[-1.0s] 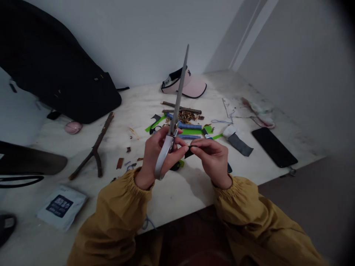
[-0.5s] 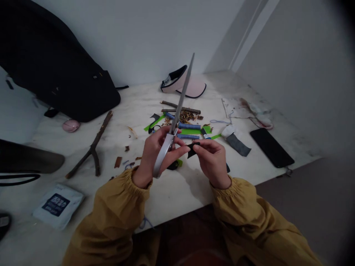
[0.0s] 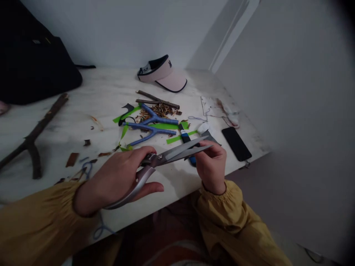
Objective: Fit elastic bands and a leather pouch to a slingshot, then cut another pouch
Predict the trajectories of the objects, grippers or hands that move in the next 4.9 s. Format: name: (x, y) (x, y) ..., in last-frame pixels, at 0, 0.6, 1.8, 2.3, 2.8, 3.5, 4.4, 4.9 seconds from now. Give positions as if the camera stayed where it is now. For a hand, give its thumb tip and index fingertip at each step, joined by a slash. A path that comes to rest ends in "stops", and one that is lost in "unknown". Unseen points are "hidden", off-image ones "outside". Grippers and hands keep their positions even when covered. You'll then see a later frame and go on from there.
large silver scissors: (158, 159) (160, 159) (160, 161) (160, 162) (160, 162) (159, 162) (155, 157) (117, 122)
small black leather piece: (195, 150) (195, 154) (192, 156) (191, 157) (191, 157) (190, 157) (188, 154) (177, 146)
left hand: (161, 185)/(156, 153) (157, 186)/(155, 152) (161, 180)/(150, 162) (162, 181)/(149, 166) unknown
right hand: (191, 150)/(200, 143) (194, 153)/(203, 149) (194, 155)/(204, 157) (195, 155)/(204, 157) (193, 156)/(203, 157) (191, 156)/(202, 156) (191, 153)/(200, 153) (179, 145)/(188, 139)

